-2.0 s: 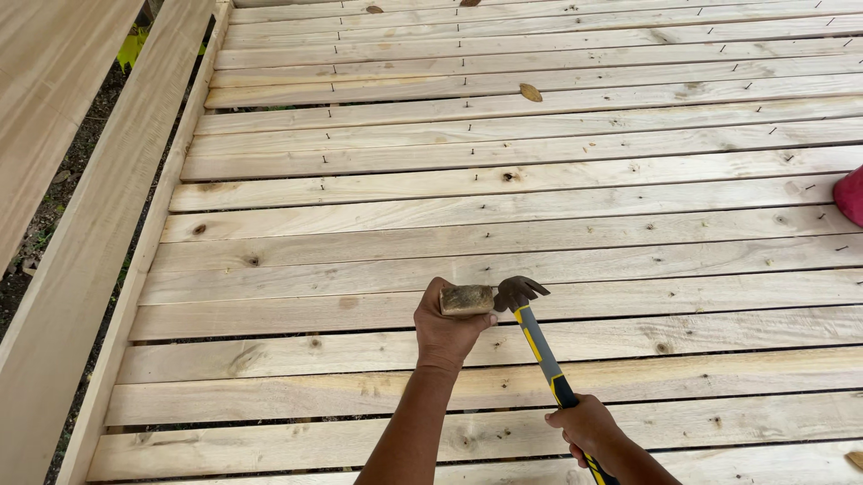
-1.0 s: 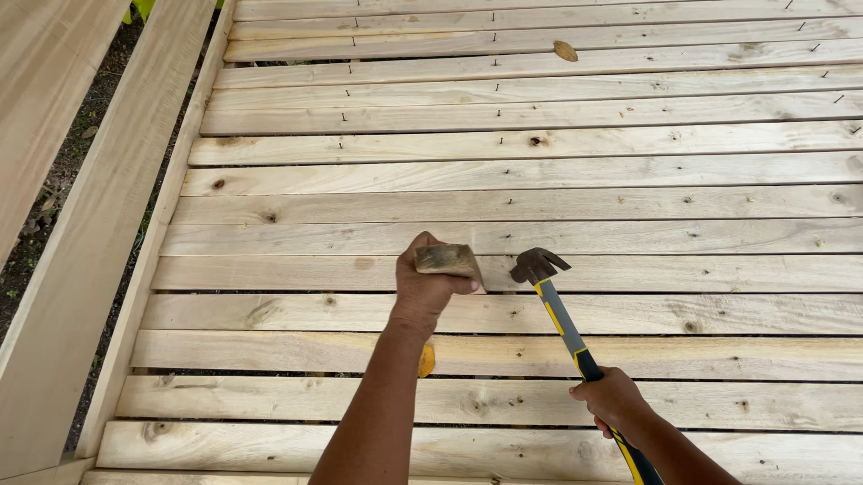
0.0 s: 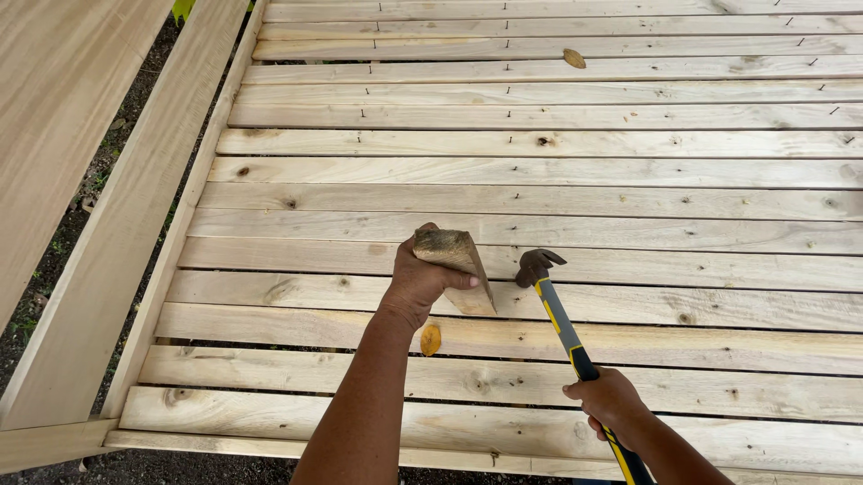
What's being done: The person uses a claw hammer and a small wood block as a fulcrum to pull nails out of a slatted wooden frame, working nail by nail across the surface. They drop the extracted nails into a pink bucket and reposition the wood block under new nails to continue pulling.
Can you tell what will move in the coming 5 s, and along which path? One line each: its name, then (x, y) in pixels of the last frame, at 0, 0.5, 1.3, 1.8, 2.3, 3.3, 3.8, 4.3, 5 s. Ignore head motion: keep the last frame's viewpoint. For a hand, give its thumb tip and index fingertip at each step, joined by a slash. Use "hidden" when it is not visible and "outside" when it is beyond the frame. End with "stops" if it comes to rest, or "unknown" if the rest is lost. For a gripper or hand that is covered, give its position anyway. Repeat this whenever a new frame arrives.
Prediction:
claw hammer with yellow, grey and black handle: (576, 352) (560, 316) (545, 314) (611, 332) (577, 345) (563, 327) (567, 337) (560, 278) (578, 246)
wedge-shaped wood block: (457, 267) (455, 266) (461, 278) (459, 270) (460, 271) (474, 148) (464, 192) (470, 201) (469, 206)
left hand: (478, 280)/(460, 242) (477, 277)/(460, 244) (481, 282)/(468, 250) (480, 286)/(466, 255) (482, 287)/(469, 256) (495, 164)/(490, 137) (479, 204)/(473, 184) (487, 221)/(483, 200) (485, 226)/(481, 206)
right hand: (566, 391)/(582, 398) (548, 358)/(571, 368) (555, 375)/(581, 384) (584, 379)/(596, 390) (568, 387)/(584, 398) (546, 358)/(559, 370) (559, 376)/(571, 385) (542, 313)/(557, 326) (546, 296)/(575, 313)

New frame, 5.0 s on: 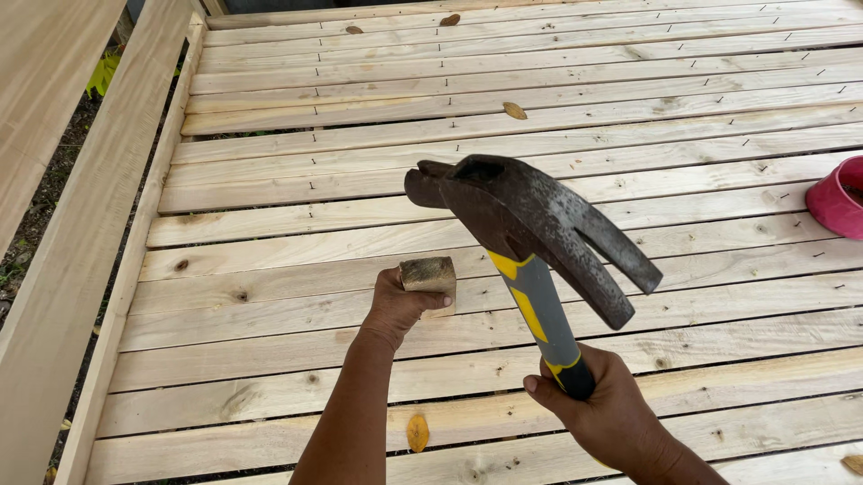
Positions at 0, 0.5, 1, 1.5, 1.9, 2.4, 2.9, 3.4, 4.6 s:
claw hammer with yellow, grey and black handle: (550, 323) (544, 333) (525, 332) (551, 269) (542, 339) (545, 314) (581, 297) (531, 330) (615, 270)
wedge-shaped wood block: (431, 282) (431, 281) (430, 286) (440, 287) (453, 291) (451, 286) (452, 294) (452, 297) (463, 291)
left hand: (451, 301)/(444, 279) (452, 303)/(447, 283) (446, 307)/(435, 287) (453, 306)/(443, 284) (463, 303)/(433, 260) (456, 306)/(425, 263) (450, 312)/(425, 268) (441, 314)/(425, 273) (413, 345)/(384, 309)
right hand: (527, 381)/(558, 397) (525, 389)/(547, 400) (514, 387)/(538, 399) (549, 346)/(584, 357) (556, 391)/(566, 376) (554, 367)/(576, 370) (567, 347)/(585, 350) (560, 379)/(565, 368) (596, 353)/(612, 355)

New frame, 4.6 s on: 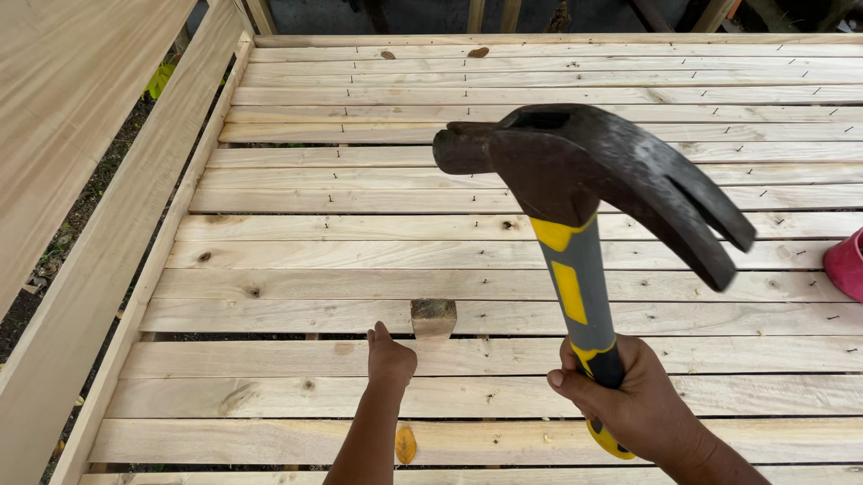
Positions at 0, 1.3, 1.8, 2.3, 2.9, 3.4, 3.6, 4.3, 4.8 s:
claw hammer with yellow, grey and black handle: (584, 303) (551, 400) (537, 379) (539, 386) (543, 388) (534, 397) (532, 398) (511, 401) (543, 403)
wedge-shaped wood block: (433, 318) (433, 318) (433, 318) (433, 318) (433, 318) (433, 318) (433, 318) (439, 303) (364, 336)
left hand: (398, 358)/(375, 320) (449, 271)/(435, 265) (446, 278)/(427, 256) (447, 272)/(431, 260) (445, 271)/(430, 253) (470, 297)/(448, 274) (458, 300)/(392, 277) (479, 313)/(415, 285) (343, 315)/(327, 322)
right hand: (558, 382)/(574, 385) (539, 447)/(554, 452) (527, 433)/(537, 440) (542, 445)/(557, 452) (539, 452)/(553, 453) (517, 455)/(535, 462) (517, 458)/(533, 463) (479, 458)/(488, 468) (533, 440)/(542, 449)

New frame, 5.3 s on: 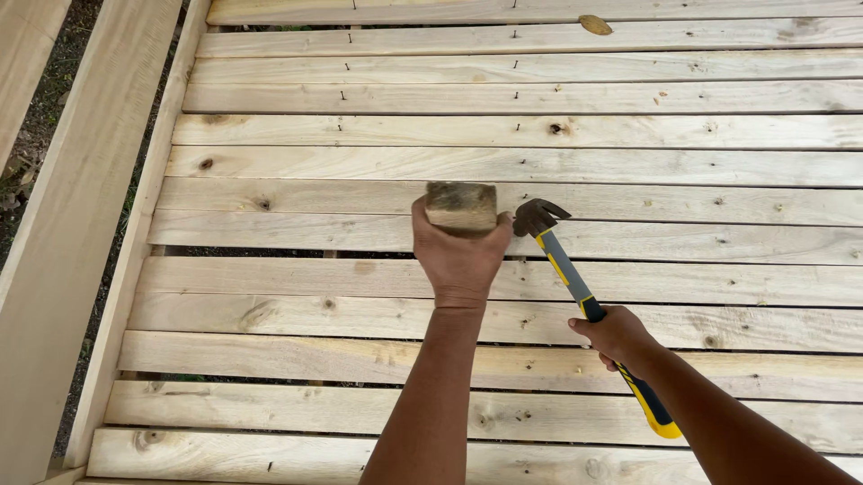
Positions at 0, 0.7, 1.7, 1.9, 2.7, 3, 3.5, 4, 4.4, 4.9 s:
claw hammer with yellow, grey and black handle: (589, 307) (601, 337) (590, 274) (613, 237) (591, 323) (625, 316) (633, 381) (595, 351) (619, 380) (599, 356)
wedge-shaped wood block: (461, 212) (450, 242) (469, 231) (465, 231) (472, 269) (473, 268) (472, 270) (477, 263) (483, 266) (484, 264)
left hand: (507, 213)/(454, 198) (479, 232)/(423, 212) (509, 215)/(453, 201) (504, 234)/(451, 220) (518, 256)/(463, 235) (517, 278)/(449, 246) (494, 297)/(478, 273) (487, 300)/(483, 273) stops
right hand: (568, 322)/(599, 339) (581, 356)/(598, 361) (589, 316)/(616, 322) (605, 302)/(656, 319) (591, 360)/(626, 375) (604, 349)/(630, 370) (638, 395)/(646, 390) (614, 357)/(606, 344) (636, 389)/(624, 374) (597, 382)/(608, 379)

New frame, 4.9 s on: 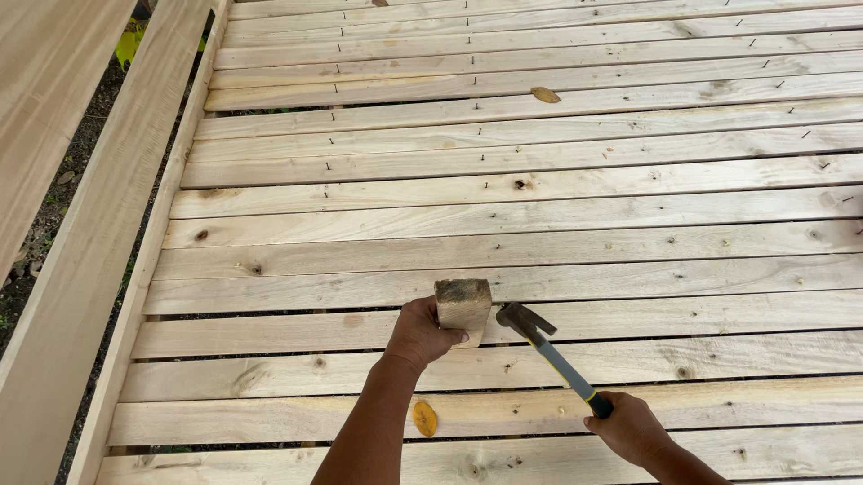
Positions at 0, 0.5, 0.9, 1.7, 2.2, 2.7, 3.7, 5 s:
claw hammer with yellow, grey and black handle: (585, 391) (583, 389) (553, 379) (578, 330) (819, 295) outside (807, 242) (442, 252)
wedge-shaped wood block: (464, 310) (424, 312) (465, 271) (412, 369) stops
pink bucket of nails: outside outside outside outside outside outside (727, 183) (410, 234)
left hand: (469, 339)/(462, 316) (439, 334)/(428, 306) (471, 301)/(466, 276) (489, 271)/(467, 231) (720, 244)/(699, 200) outside (716, 224)/(721, 224) (408, 247)/(415, 239)
right hand: (586, 417)/(596, 414) (575, 415)/(593, 424) (544, 402)/(558, 410) (556, 343)/(566, 360) (791, 304)/(806, 325) outside (770, 249)/(779, 268) (423, 264)/(434, 277)

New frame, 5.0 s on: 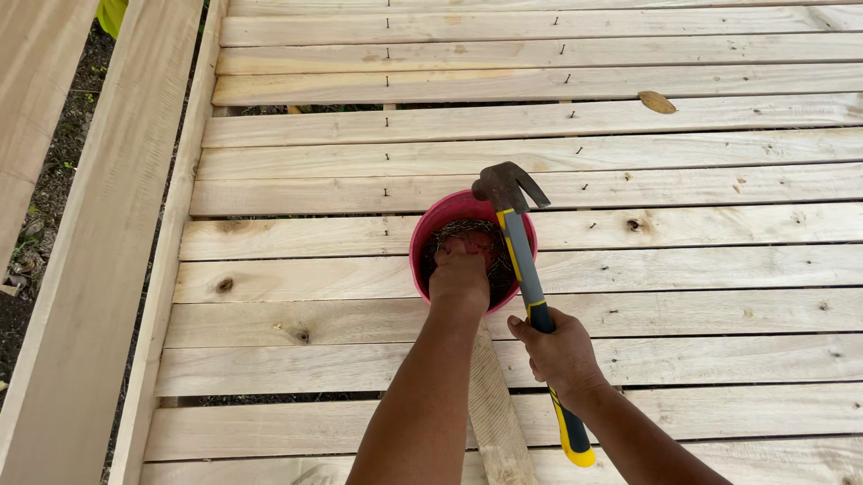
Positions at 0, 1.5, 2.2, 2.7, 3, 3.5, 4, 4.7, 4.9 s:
claw hammer with yellow, grey and black handle: (535, 304) (549, 406) (516, 454) (507, 479) outside outside outside outside outside
small metal nail: hidden hidden (451, 305) (440, 328) (400, 374) outside outside hidden hidden
left hand: (475, 282)/(479, 269) (479, 319)/(466, 320) (450, 302)/(451, 299) (438, 328)/(438, 325) (400, 372)/(397, 374) outside outside outside outside
right hand: (509, 320)/(524, 338) (516, 417)/(534, 438) (481, 459)/outside (469, 480)/outside outside outside outside outside outside

